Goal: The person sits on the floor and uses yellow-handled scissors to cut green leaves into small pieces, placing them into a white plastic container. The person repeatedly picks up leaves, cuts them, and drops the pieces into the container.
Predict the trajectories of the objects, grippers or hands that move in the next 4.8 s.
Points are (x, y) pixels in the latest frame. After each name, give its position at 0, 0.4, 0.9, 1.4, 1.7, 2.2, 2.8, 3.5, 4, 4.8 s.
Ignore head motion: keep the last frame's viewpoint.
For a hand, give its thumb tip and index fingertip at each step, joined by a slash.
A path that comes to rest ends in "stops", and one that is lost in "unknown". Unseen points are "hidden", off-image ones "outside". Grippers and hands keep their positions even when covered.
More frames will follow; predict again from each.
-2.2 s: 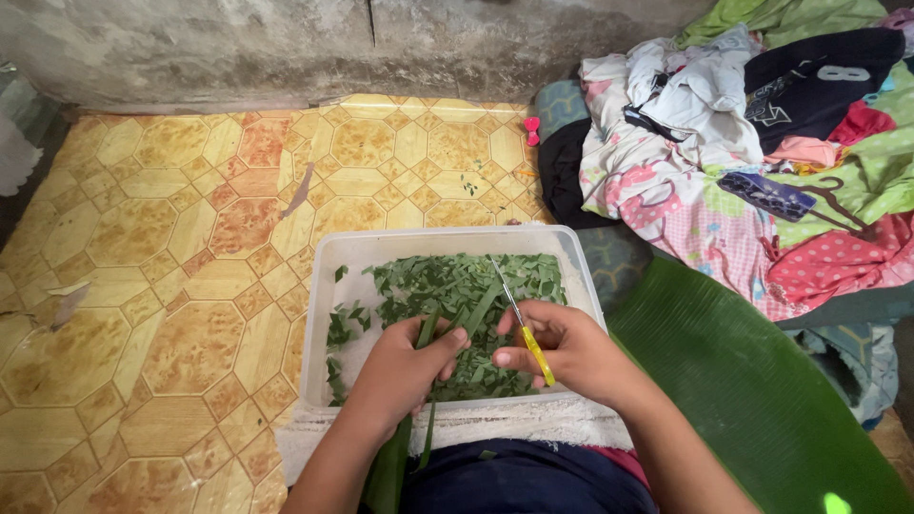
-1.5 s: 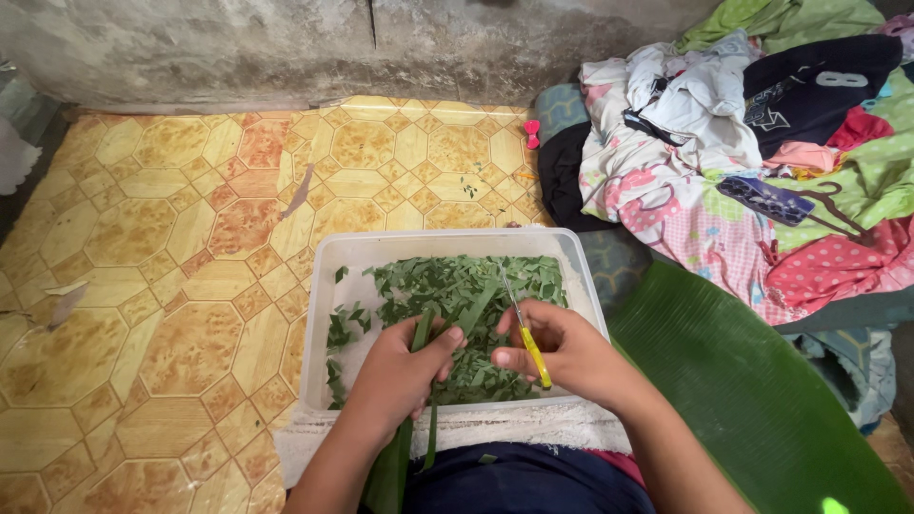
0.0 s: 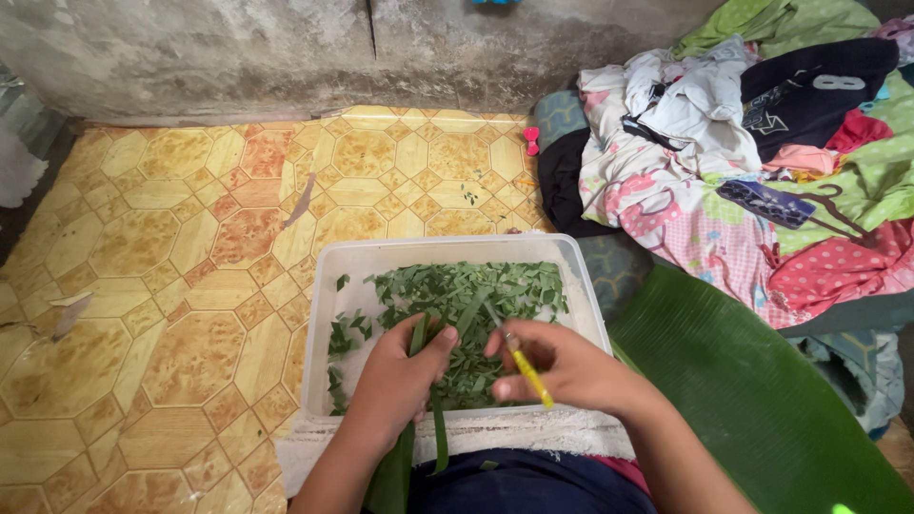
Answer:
yellow-handled scissors: (516, 353) (521, 340) (511, 356) (518, 345) (505, 368) (508, 364) (506, 361) (523, 332) (513, 348) (519, 344)
left hand: (452, 331)/(452, 342) (459, 337)/(454, 342) (456, 336)/(452, 350) (456, 334)/(452, 349) (465, 339)/(461, 342) (463, 333)/(456, 348) (460, 331)/(458, 344) (466, 340)/(459, 358) (462, 339)/(458, 353) (469, 345)/(465, 355)
right hand: (492, 395)/(491, 364) (499, 377)/(503, 354) (493, 403)/(490, 369) (493, 379)/(493, 355) (488, 416)/(481, 377) (488, 413)/(482, 373) (485, 409)/(484, 372) (493, 363)/(501, 340) (489, 387)/(491, 357) (495, 381)/(499, 358)

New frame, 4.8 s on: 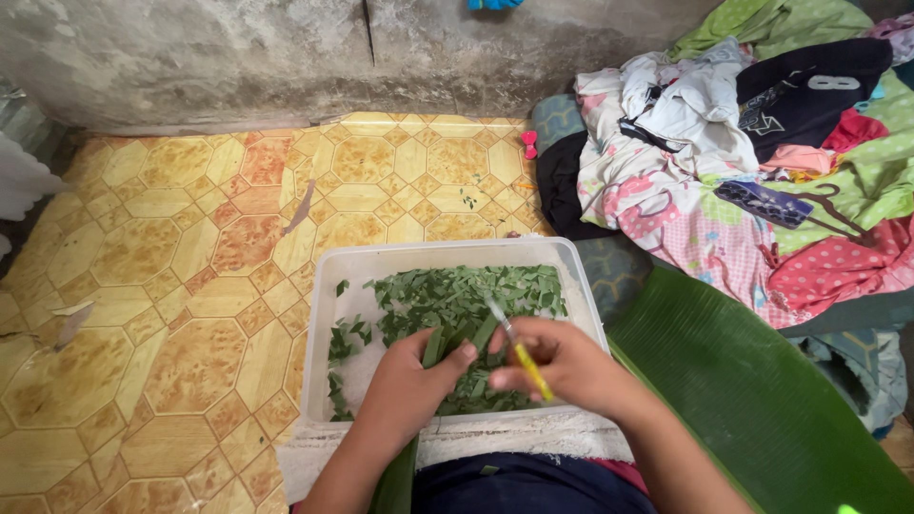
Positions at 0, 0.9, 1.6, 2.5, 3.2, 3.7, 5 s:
yellow-handled scissors: (518, 347) (511, 370) (518, 346) (513, 354) (508, 362) (509, 366) (506, 370)
left hand: (469, 349)/(465, 359) (463, 338)/(459, 347) (459, 341)/(452, 351) (457, 336)/(452, 349) (452, 332)/(446, 348) (451, 330)/(445, 345) (443, 325)/(443, 341)
right hand: (495, 385)/(499, 362) (487, 414)/(481, 377) (494, 382)/(496, 359) (490, 393)/(489, 367) (489, 403)/(488, 374) (488, 408)/(489, 379) (487, 419)/(483, 383)

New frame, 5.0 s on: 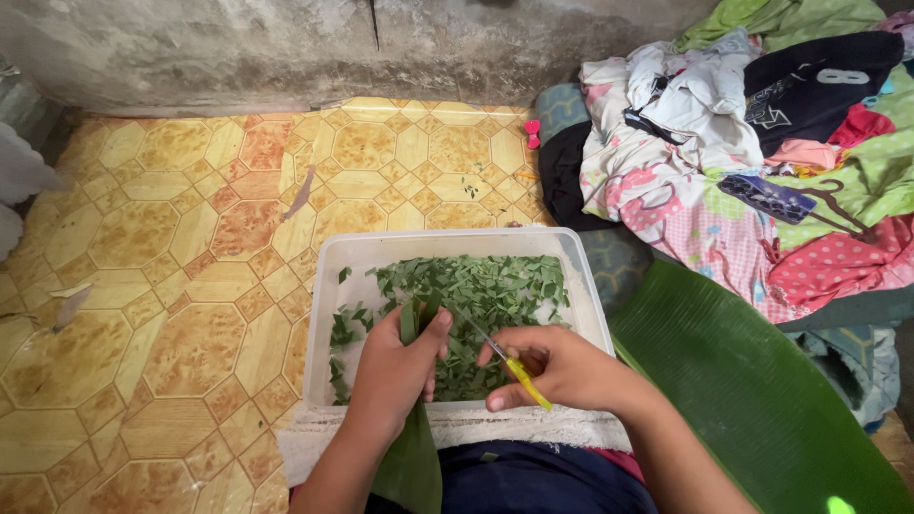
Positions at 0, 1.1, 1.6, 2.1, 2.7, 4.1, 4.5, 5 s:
yellow-handled scissors: (508, 360) (515, 344) (528, 321) (524, 331) (510, 355) (508, 359) (504, 364) (508, 357)
folded banana leaf piece: (410, 405) (414, 406) (337, 379) (360, 377) (371, 357) stops
left hand: (445, 314)/(445, 330) (444, 312)/(437, 321) (438, 356)/(456, 340) (447, 337)/(441, 323) (448, 322)/(443, 312) (444, 319)/(446, 307) (443, 319)/(442, 306) (441, 315)/(436, 302)
right hand: (489, 409)/(485, 373) (490, 380)/(494, 356) (498, 345)/(503, 330) (495, 359)/(501, 338) (489, 396)/(488, 372) (486, 401)/(486, 373) (485, 410)/(482, 376) (485, 398)/(485, 368)

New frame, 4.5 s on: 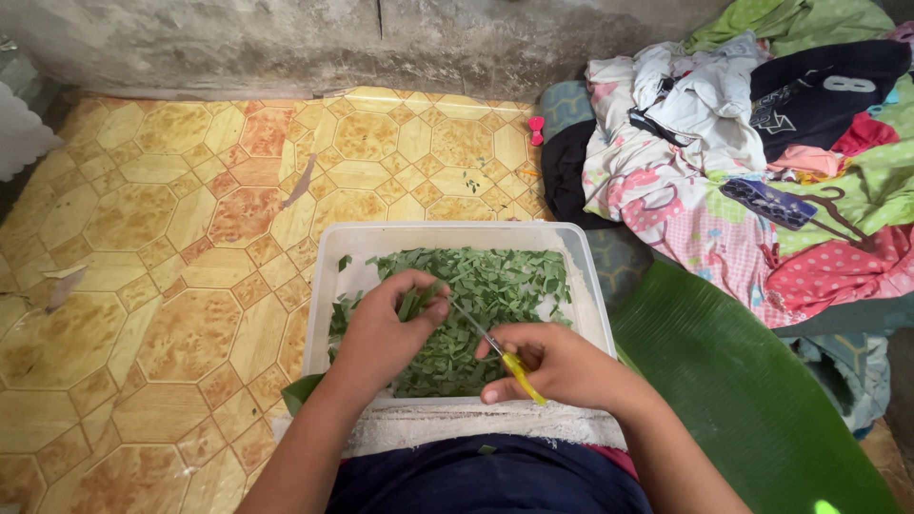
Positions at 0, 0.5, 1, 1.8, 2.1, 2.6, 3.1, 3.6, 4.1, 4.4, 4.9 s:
left hand: (445, 308)/(444, 295) (444, 305)/(439, 292) (446, 307)/(438, 290) (441, 300)/(431, 285) (445, 303)/(434, 288) (444, 302)/(429, 293) (442, 300)/(425, 293) (442, 299)/(420, 294) (448, 303)/(428, 295) stops

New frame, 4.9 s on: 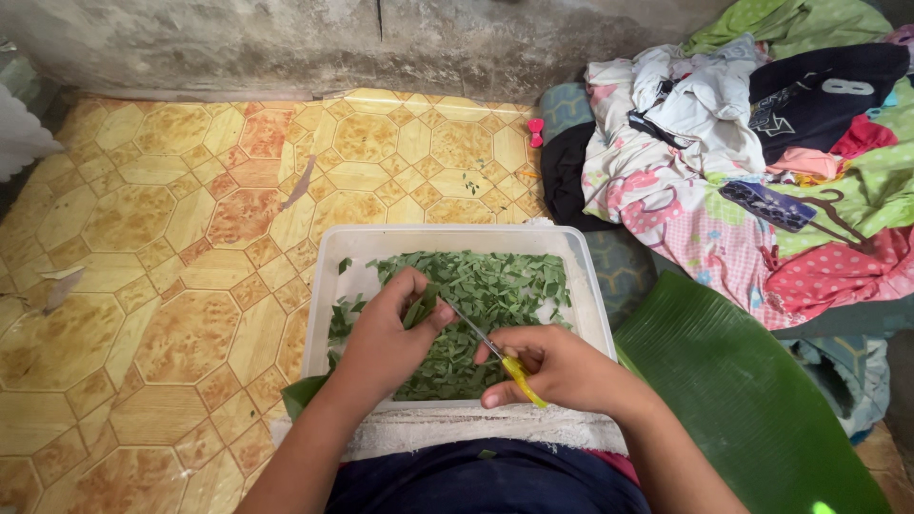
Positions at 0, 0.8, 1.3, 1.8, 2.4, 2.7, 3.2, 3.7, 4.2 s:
yellow-handled scissors: (504, 358) (508, 352) (521, 329) (555, 307) (552, 309) (552, 312) (559, 312) (559, 315) (531, 340)
folded banana leaf piece: (373, 346) (368, 351) (373, 356) (451, 366) (429, 365) (369, 303) (133, 348) (401, 364) (436, 378)
narrow banana leaf strip: hidden hidden hidden hidden (494, 325) (465, 315) (474, 329) (501, 334) (463, 364)
left hand: (452, 311)/(428, 306) (436, 299)/(441, 299) (453, 319)/(460, 295) (511, 340)/(511, 303) (463, 279)/(467, 281) (316, 219)/(332, 228) outside (495, 343)/(489, 341) (482, 306)/(478, 322)
right hand: (483, 406)/(481, 372) (479, 390)/(472, 308) (488, 360)/(495, 331) (530, 331)/(530, 300) (529, 340)/(529, 307) (532, 345)/(531, 311) (537, 341)/(539, 311) (535, 346)/(537, 317) (509, 386)/(505, 350)

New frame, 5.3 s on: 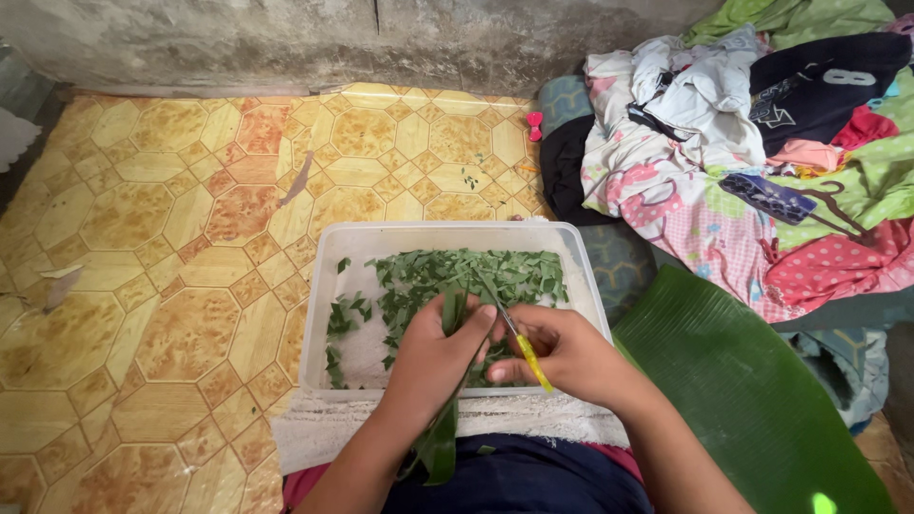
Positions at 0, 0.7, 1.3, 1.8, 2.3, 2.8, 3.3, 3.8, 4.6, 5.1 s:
narrow banana leaf strip: (470, 364) (475, 358) (474, 358) (479, 360) (473, 369) (473, 373) (475, 374) (476, 347) (492, 342) (484, 335)
right hand: (492, 376)/(499, 348) (495, 363)/(499, 336) (495, 368)/(504, 342) (497, 355)/(508, 338) (493, 380)/(501, 350) (492, 390)/(502, 361) (490, 378)/(506, 355) (494, 365)/(503, 340) (498, 360)/(507, 345) (492, 369)/(507, 346)

